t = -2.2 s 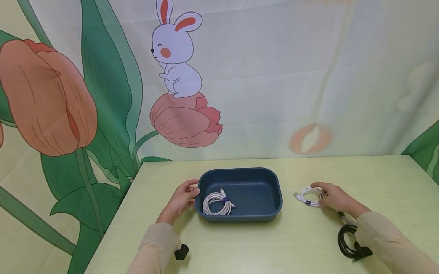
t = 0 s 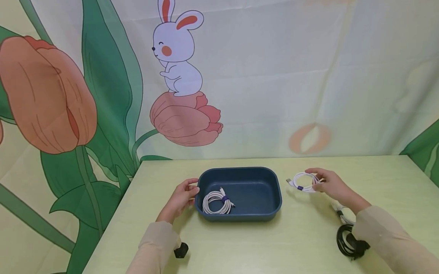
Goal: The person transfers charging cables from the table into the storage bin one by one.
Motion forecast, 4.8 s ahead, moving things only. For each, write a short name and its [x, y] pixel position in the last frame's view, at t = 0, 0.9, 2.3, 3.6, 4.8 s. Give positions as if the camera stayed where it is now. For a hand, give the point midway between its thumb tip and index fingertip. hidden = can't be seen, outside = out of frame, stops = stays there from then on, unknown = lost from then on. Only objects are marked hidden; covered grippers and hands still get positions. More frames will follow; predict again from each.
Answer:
white coiled cable with blue tie: [305, 182] [297, 177] [274, 182] [256, 191] [247, 199]
right hand: [294, 174] [287, 169] [266, 175] [249, 182] [240, 189]

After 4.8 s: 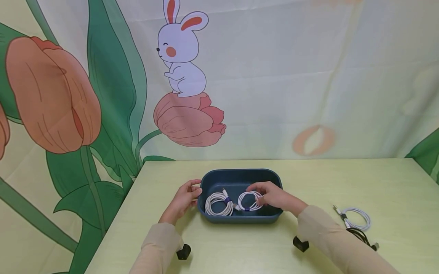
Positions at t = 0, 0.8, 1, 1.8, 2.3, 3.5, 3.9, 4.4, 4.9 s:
white coiled cable with blue tie: [250, 201] [249, 205] [248, 207] [249, 209] stops
right hand: [243, 190] [242, 194] [242, 196] [242, 198] [243, 198] [240, 194] [240, 190] [244, 182] [253, 179]

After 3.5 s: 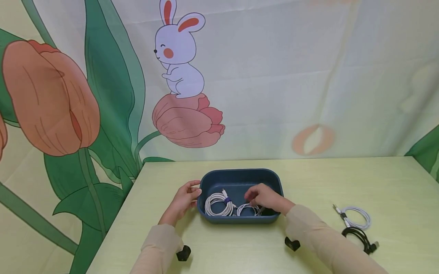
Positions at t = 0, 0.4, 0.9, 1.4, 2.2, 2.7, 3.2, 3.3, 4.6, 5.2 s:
right hand: [240, 194] [239, 190] [243, 182] [253, 179] [275, 178] [287, 181] [296, 182] [297, 182] [316, 189] [323, 192]

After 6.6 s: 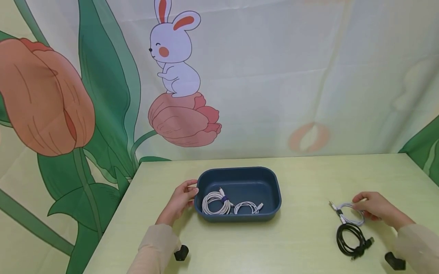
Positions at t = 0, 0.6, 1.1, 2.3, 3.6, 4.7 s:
white coiled cable with black tie: [350, 214] [350, 213] [350, 213] [350, 212] [337, 203] [329, 193]
right hand: [333, 198] [333, 199] [333, 200] [331, 196] [322, 188] [315, 180]

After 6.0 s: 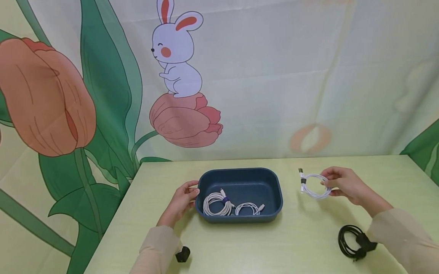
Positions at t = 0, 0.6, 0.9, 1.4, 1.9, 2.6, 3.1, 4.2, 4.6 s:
white coiled cable with black tie: [316, 186] [306, 184] [300, 184] [290, 184] [279, 185] [269, 184] [263, 186] [251, 187] [249, 187]
right hand: [306, 174] [297, 173] [291, 173] [282, 172] [272, 173] [263, 173] [258, 174] [247, 175] [244, 175]

